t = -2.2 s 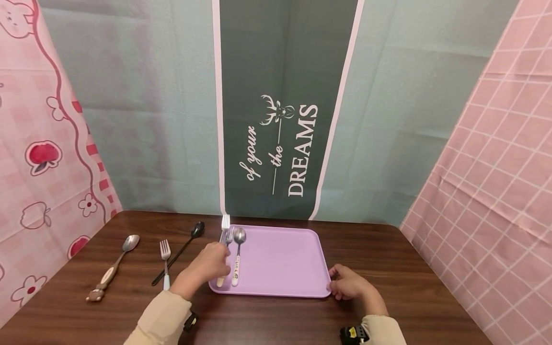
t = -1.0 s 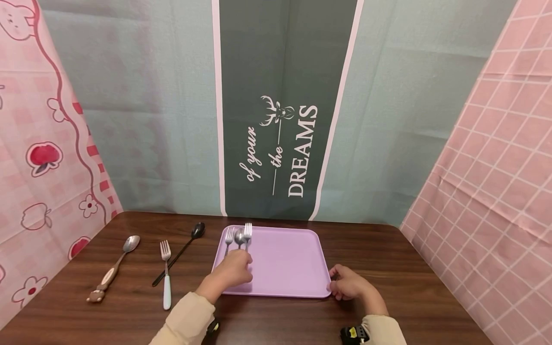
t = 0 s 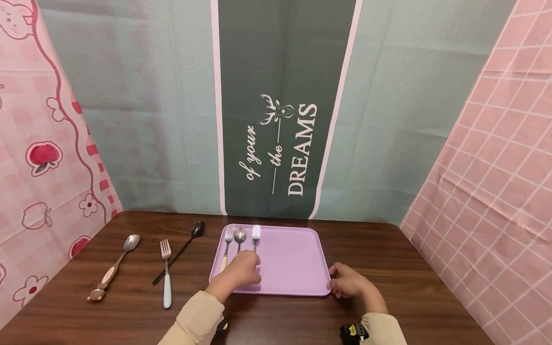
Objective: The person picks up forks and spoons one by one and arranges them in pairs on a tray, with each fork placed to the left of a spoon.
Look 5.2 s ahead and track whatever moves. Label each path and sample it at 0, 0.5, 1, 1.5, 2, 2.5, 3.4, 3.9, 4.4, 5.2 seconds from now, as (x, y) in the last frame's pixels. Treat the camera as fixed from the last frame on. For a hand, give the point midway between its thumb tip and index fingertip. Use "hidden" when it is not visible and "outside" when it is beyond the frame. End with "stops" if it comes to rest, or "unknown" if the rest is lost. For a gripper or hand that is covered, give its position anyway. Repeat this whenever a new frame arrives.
left hand: (259, 278) (262, 281) (264, 282) (264, 285) (263, 283) (264, 278) (271, 280) (270, 280) (265, 280) (245, 272)

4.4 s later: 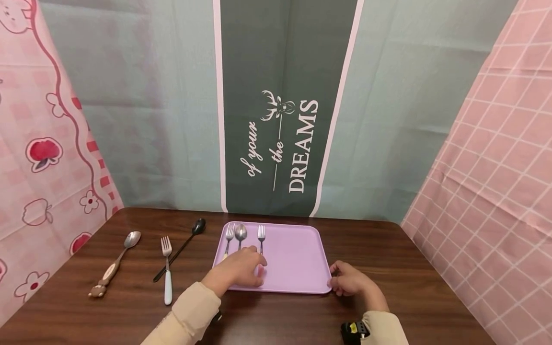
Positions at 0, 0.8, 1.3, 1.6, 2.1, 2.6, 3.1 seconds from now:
left hand: (266, 277) (246, 268) (230, 266) unknown

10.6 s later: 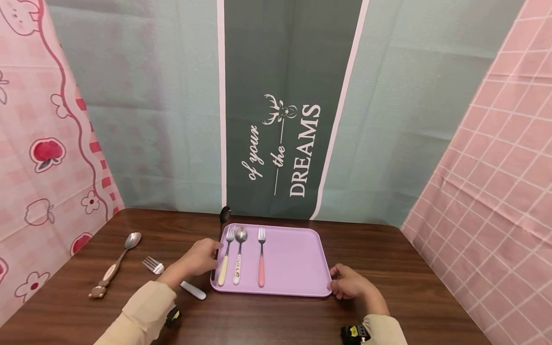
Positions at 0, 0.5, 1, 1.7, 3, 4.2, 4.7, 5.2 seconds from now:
long black spoon: (218, 243) (227, 246) (239, 245) (255, 247) (272, 256) stops
left hand: (221, 259) (232, 259) (246, 259) (260, 262) (279, 276) (276, 281) (276, 282) (280, 288)

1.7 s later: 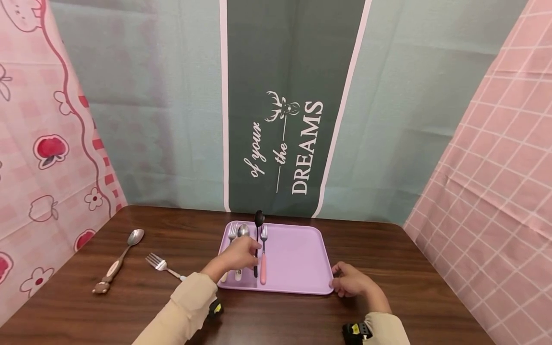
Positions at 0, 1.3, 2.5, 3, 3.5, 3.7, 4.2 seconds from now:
long black spoon: (257, 244) (274, 254) stops
left hand: (262, 260) (280, 273) (278, 278) (278, 279) (282, 286) (282, 286) (289, 280)

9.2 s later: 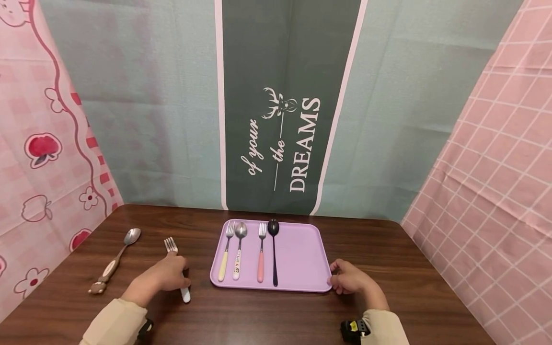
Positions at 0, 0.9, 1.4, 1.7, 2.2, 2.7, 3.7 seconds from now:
light-blue-handled fork: (179, 270) (177, 269) (176, 269) (177, 268) (176, 257) (176, 259) (191, 258)

